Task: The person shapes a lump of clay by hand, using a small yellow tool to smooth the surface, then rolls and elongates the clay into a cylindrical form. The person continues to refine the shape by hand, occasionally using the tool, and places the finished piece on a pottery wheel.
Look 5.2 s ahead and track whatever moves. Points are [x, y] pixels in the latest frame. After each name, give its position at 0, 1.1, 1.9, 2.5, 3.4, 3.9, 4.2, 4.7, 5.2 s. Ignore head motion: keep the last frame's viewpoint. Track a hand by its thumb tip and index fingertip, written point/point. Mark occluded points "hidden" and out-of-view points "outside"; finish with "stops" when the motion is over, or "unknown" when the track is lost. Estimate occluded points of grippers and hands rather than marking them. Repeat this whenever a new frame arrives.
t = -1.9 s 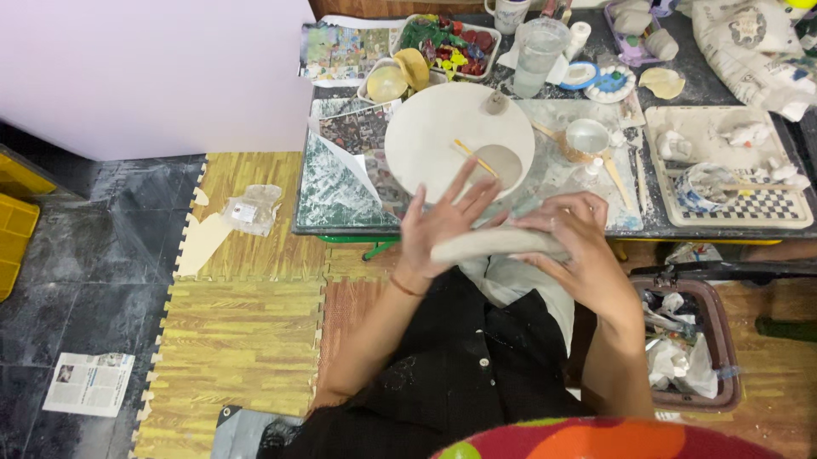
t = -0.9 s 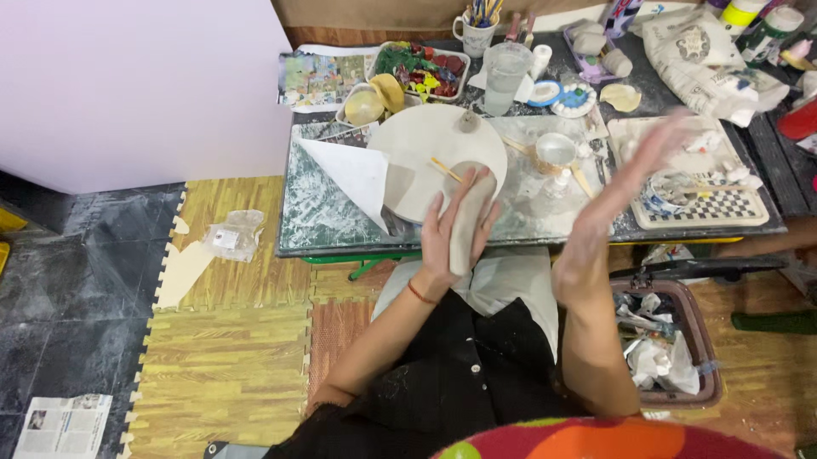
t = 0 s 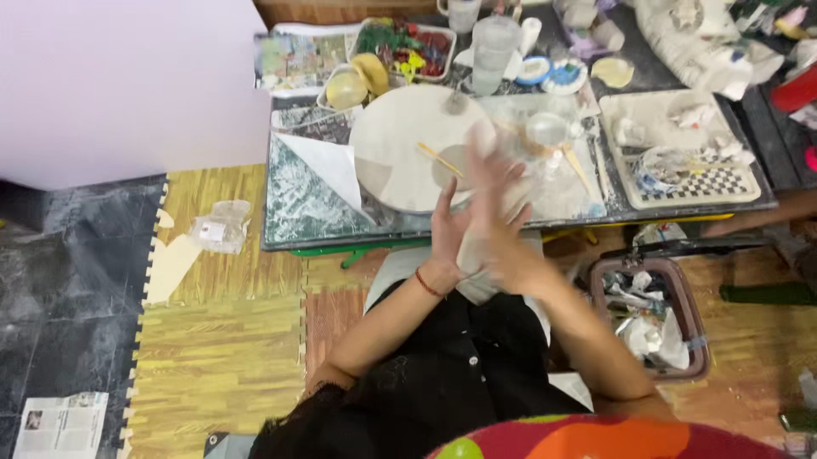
grey clay roll: [485, 233] [489, 244] [490, 247] [494, 217] [471, 244] [512, 243] [507, 239] [499, 239] [492, 253]
left hand: [456, 193]/[499, 166] [472, 203]/[505, 190] [450, 209]/[492, 192] [463, 199]/[480, 159] [438, 193]/[494, 179] [464, 201]/[533, 201] [466, 205]/[525, 200] [462, 204]/[515, 193] [472, 205]/[524, 197]
right hand: [436, 211]/[474, 156] [510, 209]/[522, 134] [471, 265]/[481, 229] [420, 241]/[443, 190] [483, 201]/[489, 168] [534, 203]/[543, 177] [501, 237]/[522, 193] [476, 242]/[502, 195] [492, 241]/[503, 175]

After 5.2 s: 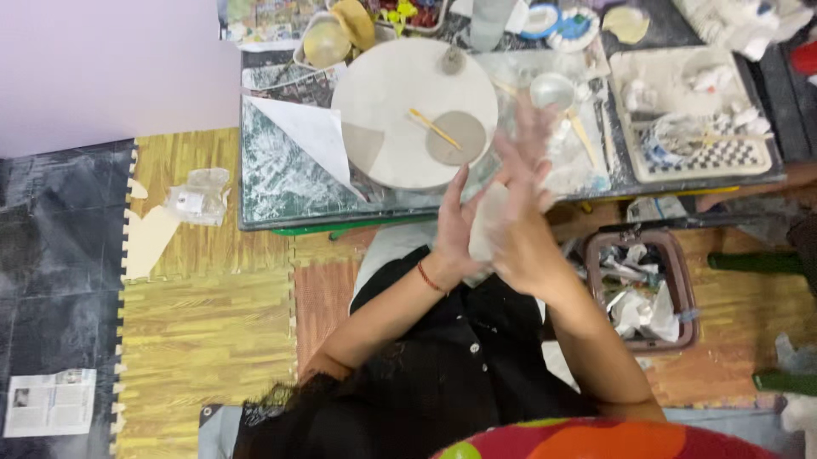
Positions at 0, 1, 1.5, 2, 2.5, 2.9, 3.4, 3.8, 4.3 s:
grey clay roll: [489, 222] [487, 206] [491, 225] [508, 261] [508, 248] [520, 245] [522, 257] [533, 261] [529, 258]
short grey clay piece: hidden hidden [579, 229] [565, 256] [565, 247] [578, 249] [575, 256] [578, 259] [568, 258]
left hand: [466, 162]/[526, 152] [488, 184]/[513, 141] [485, 230]/[532, 157] [500, 278]/[559, 198] [515, 262]/[519, 242] [518, 266]/[547, 206] [525, 276]/[530, 239] [526, 257]/[537, 239] [520, 245]/[554, 204]
right hand: [491, 215]/[506, 131] [499, 224]/[532, 207] [578, 239]/[566, 224] [547, 277]/[545, 249] [547, 267]/[547, 238] [551, 272]/[562, 239] [555, 283]/[558, 244] [559, 290]/[558, 246] [543, 286]/[550, 243]

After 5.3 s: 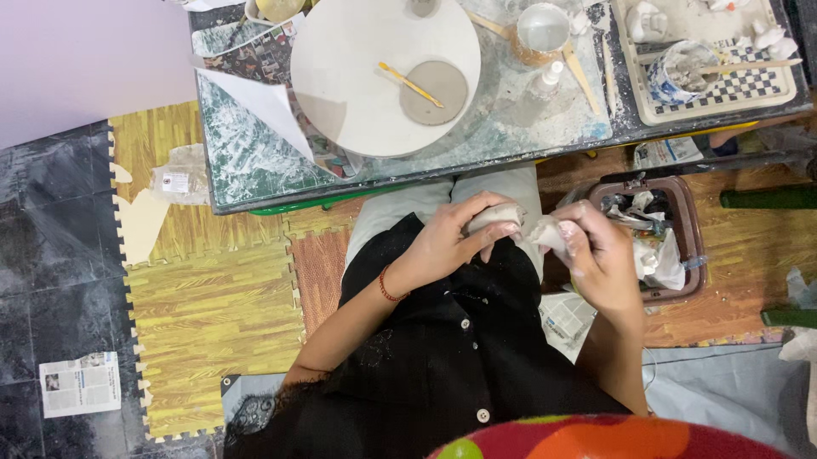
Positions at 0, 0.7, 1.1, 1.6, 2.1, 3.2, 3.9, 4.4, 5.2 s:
grey clay roll: [494, 219] [405, 175] [384, 154] [420, 193] [432, 205] [388, 194] [378, 192] [377, 193] [379, 184]
short grey clay piece: [550, 235] [449, 154] [286, 12] stops
small yellow sculpting tool: [411, 84] [411, 84] [411, 84] [411, 84] [411, 84] [390, 86] [335, 19] stops
flat round clay disc: [433, 92] [433, 92] [433, 92] [433, 92] [433, 92] [433, 92] [433, 92] [409, 109] [427, 129]
white round pottery wheel: [386, 71] [386, 71] [386, 71] [386, 71] [386, 71] [374, 60] [352, 63] stops
left hand: [507, 233]/[511, 214] [378, 156]/[422, 147] [367, 166]/[377, 113] [360, 134]/[410, 88] [394, 147]/[450, 122] [354, 165]/[378, 165] [342, 166]/[370, 139] [344, 167]/[364, 160] [412, 166]/[404, 158]
right hand: [565, 221]/[552, 227] [449, 168]/[449, 129] [431, 154]/[429, 77] [411, 211]/[442, 125] [498, 159]/[539, 77] [376, 69]/[403, 57] [366, 33]/[366, 12] [391, 143]/[387, 62] [417, 122]/[421, 70]

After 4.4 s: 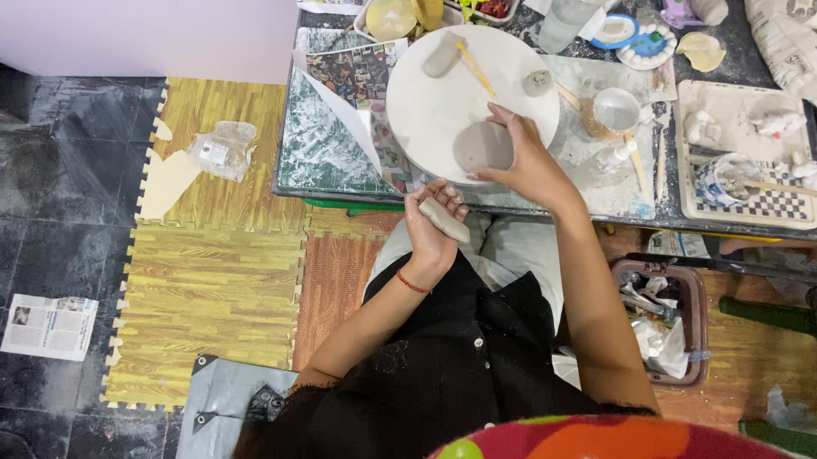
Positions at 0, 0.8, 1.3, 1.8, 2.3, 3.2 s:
grey clay roll: [444, 219] [455, 214] [453, 234] [450, 261] [451, 253] [459, 257]
flat round clay disc: [484, 149] [501, 173] [505, 268] [516, 264] [515, 256] [519, 255]
left hand: [420, 188]/[441, 186] [495, 206]/[484, 195] [487, 246]/[493, 243] [498, 273]/[497, 254] [500, 263]/[494, 250] [509, 263]/[492, 253]
right hand: [473, 178]/[493, 107] [519, 170]/[539, 127] [532, 265]/[543, 259] [526, 273]/[542, 251] [544, 259]/[546, 249] [541, 263]/[556, 243]

